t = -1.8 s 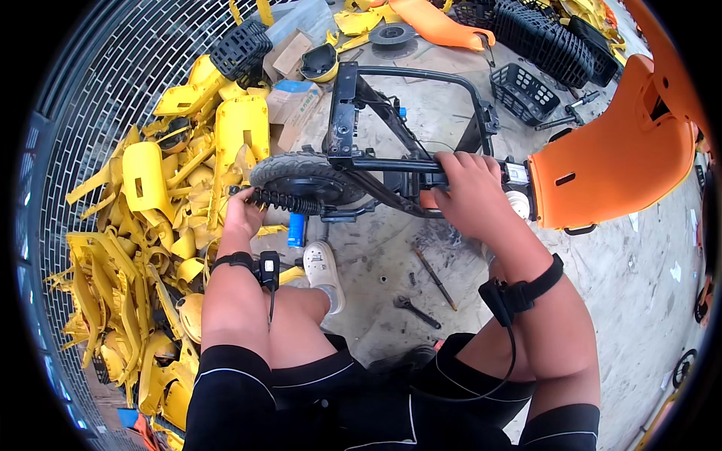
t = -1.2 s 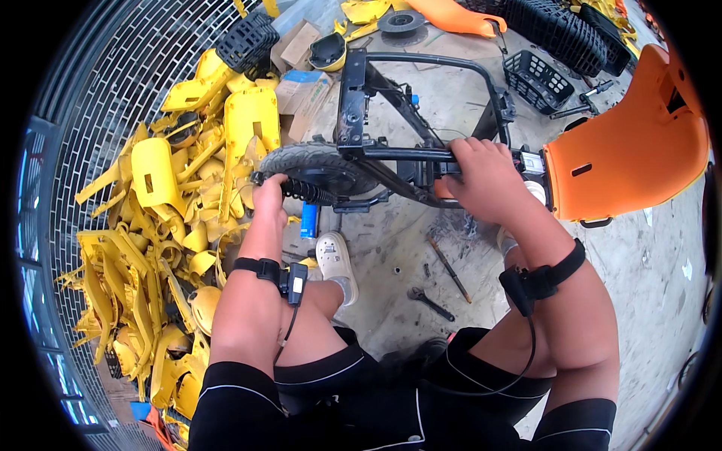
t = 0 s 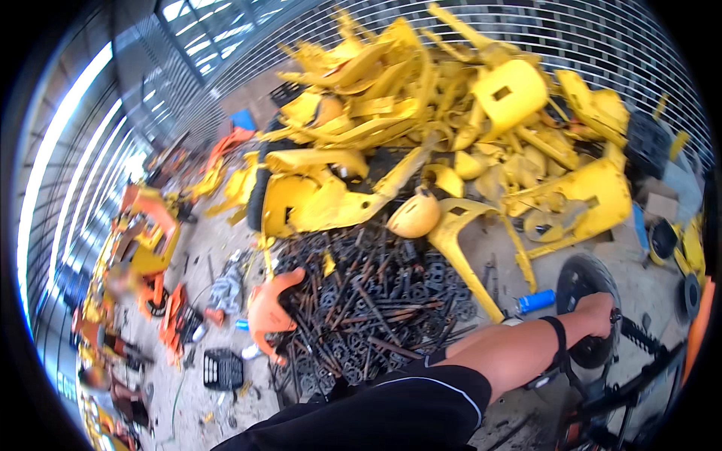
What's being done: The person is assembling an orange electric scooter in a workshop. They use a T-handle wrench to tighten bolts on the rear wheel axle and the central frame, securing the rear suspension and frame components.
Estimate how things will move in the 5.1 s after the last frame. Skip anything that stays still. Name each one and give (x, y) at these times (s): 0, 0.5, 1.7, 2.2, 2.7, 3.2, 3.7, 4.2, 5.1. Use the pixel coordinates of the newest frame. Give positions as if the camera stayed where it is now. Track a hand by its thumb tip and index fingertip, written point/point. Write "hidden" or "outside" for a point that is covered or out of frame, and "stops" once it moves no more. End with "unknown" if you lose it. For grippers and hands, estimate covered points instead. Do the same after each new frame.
rusty metal rod: (504, 441) (504, 441) (504, 441) (504, 441) (504, 441) (504, 441) (504, 441) (511, 438) (523, 433)
left hand: (602, 333)/(605, 319) (610, 320)/(610, 311) (614, 334)/(616, 325) (614, 322)/(616, 318) (602, 322)/(601, 320) (610, 318)/(615, 308) (611, 307)/(617, 296) (611, 309)/(617, 300) (612, 312)/(610, 304)

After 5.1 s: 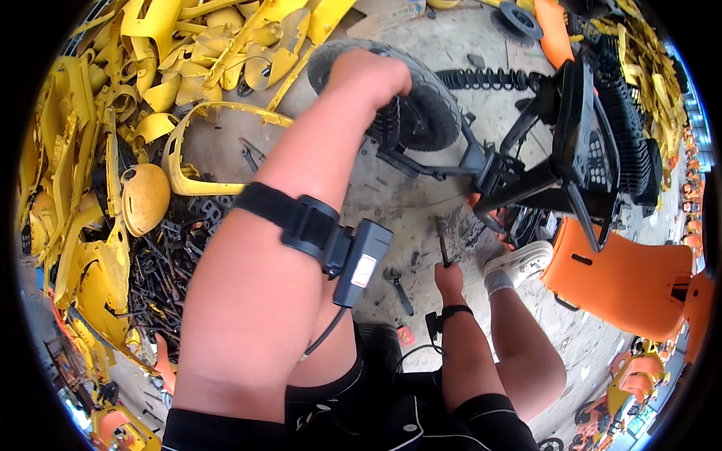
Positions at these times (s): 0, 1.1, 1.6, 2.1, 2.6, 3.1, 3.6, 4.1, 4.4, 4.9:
black coil shock absorber: (387, 116) (390, 109) (385, 105) (387, 109) (355, 96) (373, 110) (371, 110) (374, 111) (374, 114) (364, 101)
rusty metal rod: (442, 244) (435, 164) (425, 158) (431, 148) (394, 141) (418, 189) (415, 179) (424, 185) (427, 186) (429, 175)
left hand: (407, 83)/(396, 75) (402, 88)/(400, 74) (401, 87)/(399, 74) (398, 87)/(397, 75) (352, 74)/(349, 65) (353, 70)/(353, 66) (355, 69)/(352, 68) (356, 69)/(353, 69) (354, 71)/(351, 73) (356, 60)/(353, 65)
right hand: (439, 265)/(445, 268) (442, 198)/(449, 211) (440, 198)/(451, 209) (451, 191)/(462, 197) (409, 182)/(418, 189) (421, 213)/(429, 219) (428, 204)/(436, 209) (441, 213)/(451, 215) (452, 216)/(458, 219) (459, 202)/(465, 205)

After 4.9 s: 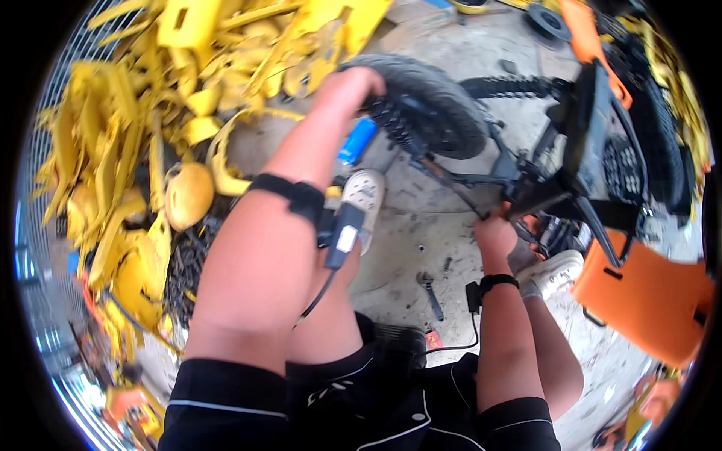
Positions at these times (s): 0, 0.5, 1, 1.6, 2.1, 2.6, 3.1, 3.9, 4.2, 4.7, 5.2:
black coil shock absorber: (391, 121) hidden hidden hidden (392, 130) (395, 135) (398, 133) (397, 131) (401, 128) (396, 131) (388, 132)
rusty metal rod: (456, 189) hidden hidden (467, 197) (459, 196) (466, 212) (446, 233) (418, 225) (430, 243) (460, 253) (463, 236)
left hand: (382, 82)/(380, 86) (404, 70)/(406, 73) (396, 87)/(392, 83) (395, 94)/(387, 97) (391, 97)/(385, 100) (393, 94)/(391, 97) (390, 92)/(386, 94) (387, 92)/(384, 95) (388, 90)/(384, 91) (385, 91)/(379, 92) (378, 91)/(373, 89)
right hand: (484, 216)/(490, 219) (463, 160)/(462, 159) (469, 182)/(478, 171) (486, 227)/(496, 220) (483, 223)/(490, 228) (484, 245)/(495, 250) (452, 265)/(460, 276) (413, 260)/(416, 271) (420, 276)/(425, 284) (449, 278)/(452, 287) (450, 261)/(448, 271)

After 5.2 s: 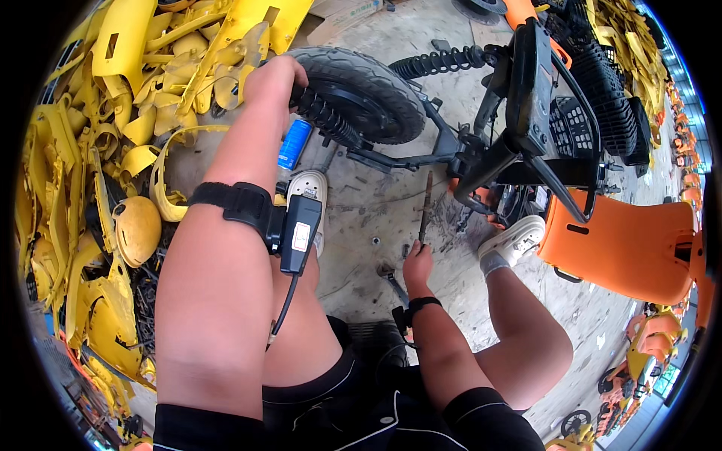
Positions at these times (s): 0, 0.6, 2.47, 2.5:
black coil shock absorber: (323, 115) (338, 111) (435, 78) (435, 78)
rusty metal rod: (425, 212) (419, 221) (572, 198) (573, 200)
left hand: (307, 74)/(302, 73) (315, 71)/(312, 70) (547, 180)/(550, 165) (549, 180)/(552, 167)
right hand: (415, 240)/(416, 250) (423, 238)/(420, 254) (555, 318)/(577, 296) (557, 317)/(577, 295)

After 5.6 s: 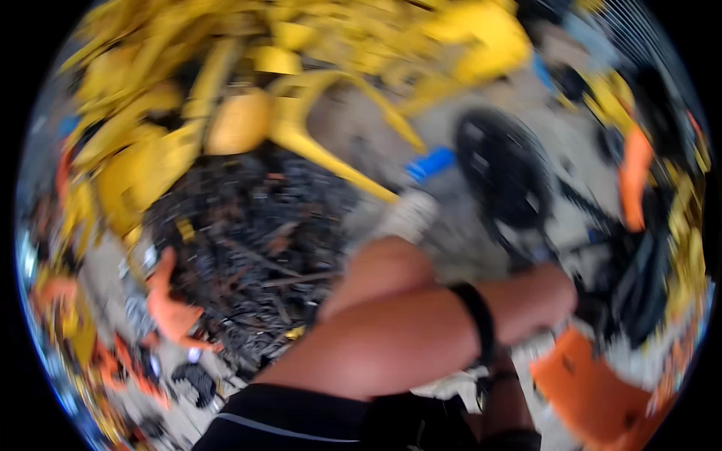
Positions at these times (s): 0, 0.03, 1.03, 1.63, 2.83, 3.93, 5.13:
orange scooter with black frame: (581, 299) (583, 306) (560, 334) (560, 337) (557, 341) (556, 337) (551, 330)
rusty metal rod: hidden hidden (473, 327) (491, 321) (610, 388) (586, 405) (585, 399)
left hand: (549, 319)/(549, 307) (547, 314)/(547, 302) (556, 317)/(558, 301) (581, 263)/(584, 254) (596, 332)/(615, 331) outside outside
right hand: (476, 336)/(474, 339) (474, 338)/(472, 342) (469, 349)/(470, 351) (501, 349)/(499, 347) (581, 390)/(586, 379) (572, 405)/(575, 396) (567, 402)/(570, 391)

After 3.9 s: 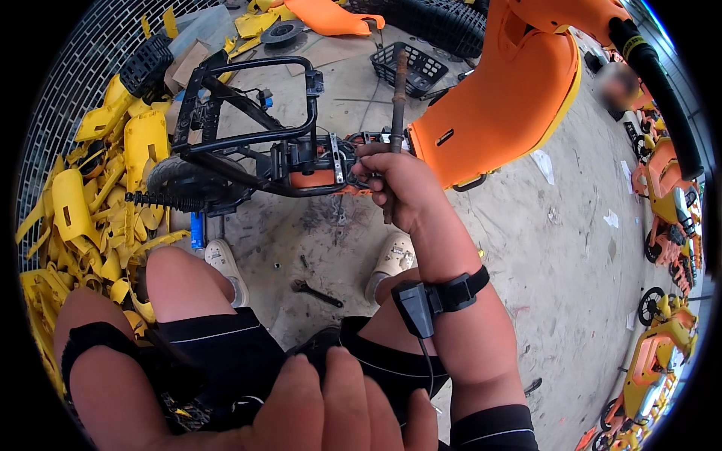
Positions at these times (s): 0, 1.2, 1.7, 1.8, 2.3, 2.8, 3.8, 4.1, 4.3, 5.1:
rusty metal rod: (397, 130) (368, 136) (369, 136) (367, 135) (363, 132) (359, 115) (394, 166) (397, 151) (399, 141) (366, 117)
left hand: (377, 398)/(386, 379) outside/(319, 430) (321, 444)/(319, 422) (316, 423)/(299, 399) (282, 260)/(271, 242) (287, 242)/(279, 225) (286, 406)/(287, 378) (311, 368)/(310, 346) (299, 257)/(299, 246) (243, 181)/(250, 146)
right hand: (371, 161)/(364, 154) (349, 173)/(341, 166) (348, 173)/(340, 166) (344, 172)/(336, 167) (346, 173)/(338, 168) (324, 203)/(297, 188) (377, 145)/(358, 145) (377, 149)/(361, 150) (372, 158)/(363, 158) (374, 170)/(377, 166)

